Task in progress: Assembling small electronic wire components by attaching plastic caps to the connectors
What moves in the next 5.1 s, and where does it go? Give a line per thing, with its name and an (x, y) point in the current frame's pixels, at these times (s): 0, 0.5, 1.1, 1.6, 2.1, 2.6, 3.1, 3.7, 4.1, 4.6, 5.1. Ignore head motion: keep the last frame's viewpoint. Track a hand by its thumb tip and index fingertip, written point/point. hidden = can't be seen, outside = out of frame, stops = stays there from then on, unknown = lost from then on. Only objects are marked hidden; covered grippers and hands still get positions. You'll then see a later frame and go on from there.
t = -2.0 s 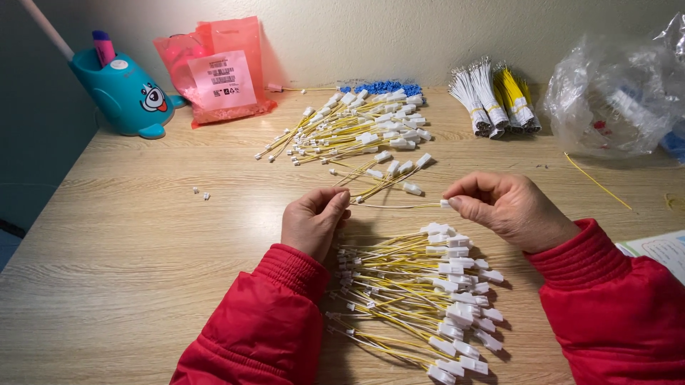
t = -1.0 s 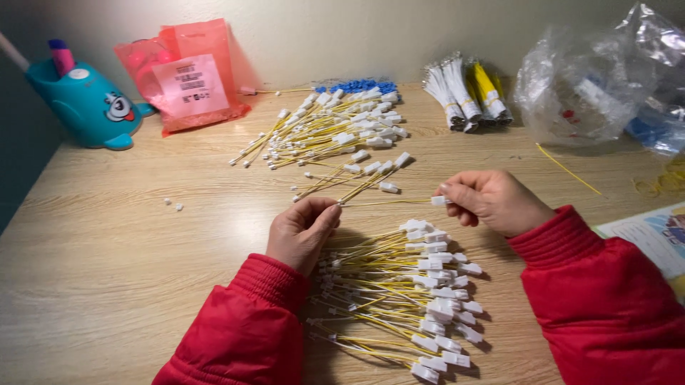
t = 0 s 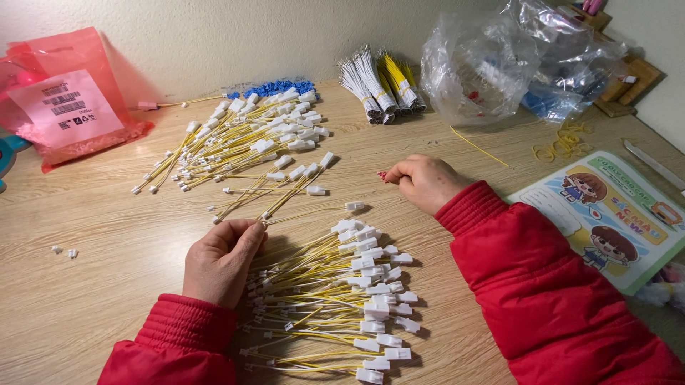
left hand: (262, 227)/(265, 226) (264, 227)/(265, 226) (265, 226)/(264, 224) (264, 222)/(263, 222) (261, 223)/(249, 213) (264, 224)/(252, 214) (256, 223)/(248, 211) (260, 226)/(251, 209) stops
right hand: (404, 179)/(391, 183) (389, 186)/(386, 183) (378, 185)/(378, 182) (276, 213)/(272, 213) (275, 222)/(273, 222) (263, 227)/(262, 226) (259, 226)/(250, 218) (260, 226)/(245, 221) (256, 228)/(255, 227) (259, 231)/(257, 230) (254, 236)/(252, 240)

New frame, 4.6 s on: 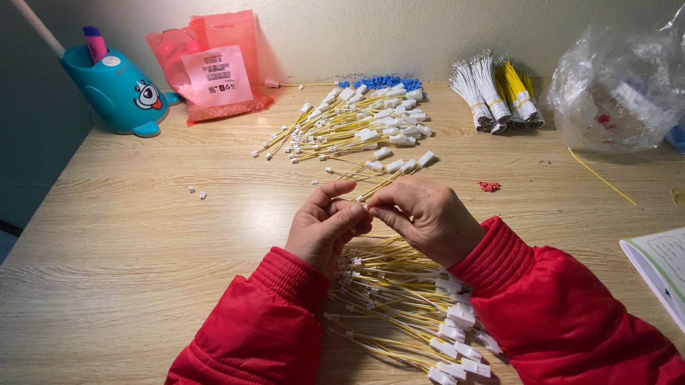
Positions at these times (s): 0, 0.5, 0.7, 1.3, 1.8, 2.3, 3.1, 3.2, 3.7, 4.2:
yellow and white wire with white connectors: (366, 176) (366, 176) (366, 176) (366, 176) (372, 178) (377, 171) (406, 197) (407, 197) (402, 198) (399, 209)
left hand: (359, 209)/(352, 188) (364, 210)/(354, 186) (363, 210)/(354, 185) (373, 218)/(360, 178) (369, 229)/(371, 229) (373, 220)/(373, 194) (354, 201)/(354, 185) (355, 201)/(355, 185) (352, 197)/(349, 184) (351, 203)/(356, 196)
right hand: (369, 209)/(367, 208) (366, 212)/(364, 215) (382, 210)/(373, 208) (380, 217)/(372, 217) (409, 191)/(410, 181) (420, 189)/(422, 184) (455, 215)/(452, 210) (455, 215)/(453, 209) (448, 210)/(447, 204) (447, 225)/(444, 223)

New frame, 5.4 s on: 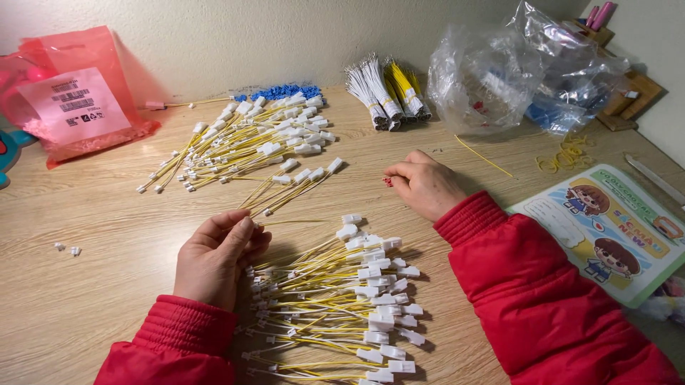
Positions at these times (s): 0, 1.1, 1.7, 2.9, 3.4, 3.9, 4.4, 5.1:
left hand: (248, 224)/(247, 217) (253, 223)/(252, 215) (255, 223)/(253, 214) (260, 219)/(258, 212) (266, 218)/(262, 210) (265, 221)/(262, 213) (269, 223)/(267, 214) (277, 213)/(273, 206)
right hand: (389, 179)/(386, 176) (383, 186)/(382, 185) (378, 189)/(379, 188) (367, 188)/(373, 189) (362, 193)/(366, 194) (360, 192)/(355, 188) (323, 216)/(330, 215) (316, 210)/(318, 191)

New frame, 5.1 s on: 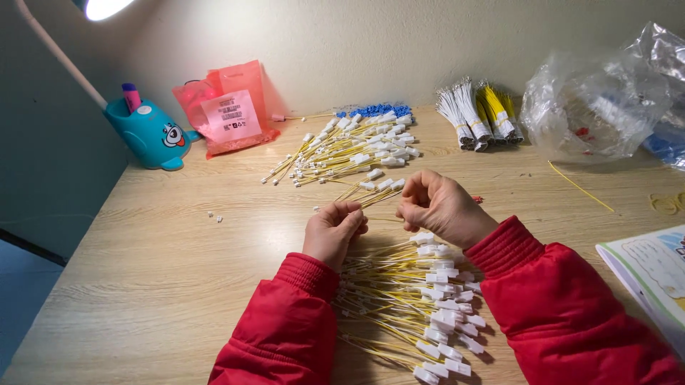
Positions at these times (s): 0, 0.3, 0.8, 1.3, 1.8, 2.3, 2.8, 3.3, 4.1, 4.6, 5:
yellow and white wire with white connectors: (392, 220) (380, 221) (375, 219) hidden hidden hidden hidden hidden hidden hidden (390, 241)
tiny red plastic cap: hidden (384, 217) (379, 224) (368, 218) (368, 218) (368, 218) (369, 218) (367, 218) (372, 222) (376, 225) hidden
left hand: (362, 212)/(359, 206) (360, 213)/(357, 207) (361, 213)/(357, 206) (363, 213)/(357, 201) (364, 214)/(357, 200) (363, 215)/(356, 199) (362, 215)/(355, 198) (361, 217)/(352, 196) (365, 220)/(354, 196) (374, 224)/(360, 193) (367, 236)/(364, 208)
right hand: (396, 213)/(400, 197) (387, 216)/(381, 212) (378, 223)/(377, 216) (368, 219)/(364, 213) (369, 219)/(366, 216) (366, 217)/(363, 216) (369, 219)/(367, 214) (368, 220)/(366, 217) (369, 225)/(365, 221) (381, 231)/(378, 230) (420, 209)/(415, 213)

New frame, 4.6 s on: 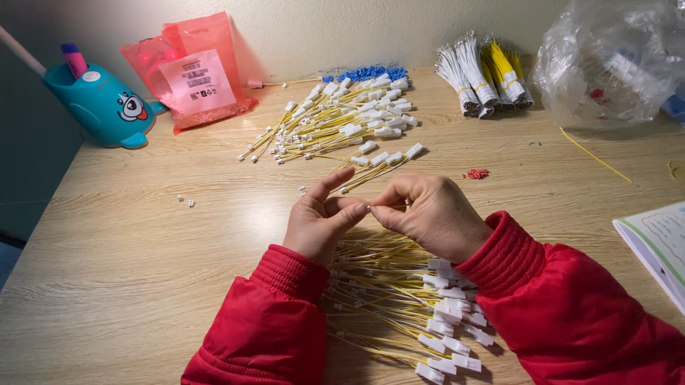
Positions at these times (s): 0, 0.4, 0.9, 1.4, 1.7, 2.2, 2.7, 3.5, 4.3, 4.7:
yellow and white wire with white connectors: (382, 171) (382, 171) (382, 172) (391, 183) (391, 195) (396, 180) (390, 191) stops
left hand: (368, 206)/(351, 170) (360, 219)/(356, 187) (336, 218)/(340, 175) (343, 199)/(338, 173) (344, 197)/(343, 181) (341, 196)/(340, 185) (338, 198)/(334, 188) (341, 199)/(336, 188) (345, 201)/(341, 188) (345, 201)/(342, 188)
right hand: (377, 214)/(373, 214) (420, 187)/(414, 192) (417, 156)/(410, 151) (445, 181)/(434, 180) (447, 192)/(433, 192) (455, 176)/(442, 167) (439, 186)/(430, 171) (469, 176)/(467, 171) (463, 170)/(469, 175) (457, 174)/(460, 173)

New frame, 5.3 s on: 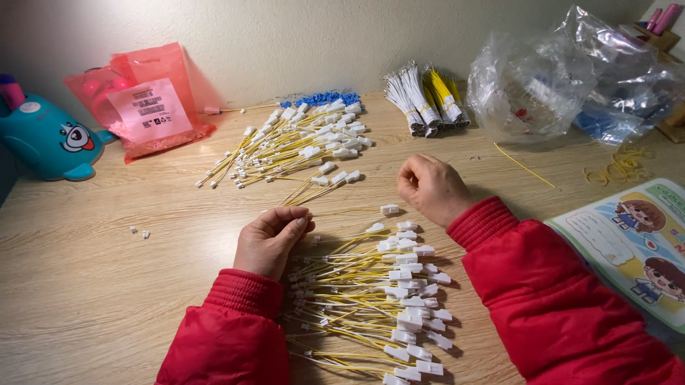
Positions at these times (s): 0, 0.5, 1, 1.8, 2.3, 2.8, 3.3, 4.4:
tiny red plastic cap: hidden (350, 194) (324, 209) (320, 212) (319, 213) (317, 215) (316, 216) (315, 222)
left hand: (309, 221)/(305, 209) (312, 221)/(310, 209) (323, 215)/(320, 204) (319, 219)/(316, 212) (314, 215)/(316, 215) (319, 218)/(321, 219) (309, 215)/(304, 203) (312, 219)/(301, 203)
right hand: (401, 179)/(406, 181) (350, 193)/(351, 200) (322, 207)/(322, 214) (323, 210)/(325, 219) (312, 215)/(303, 210) (315, 220)/(312, 224) (319, 218)/(315, 214) (315, 222)/(317, 226)

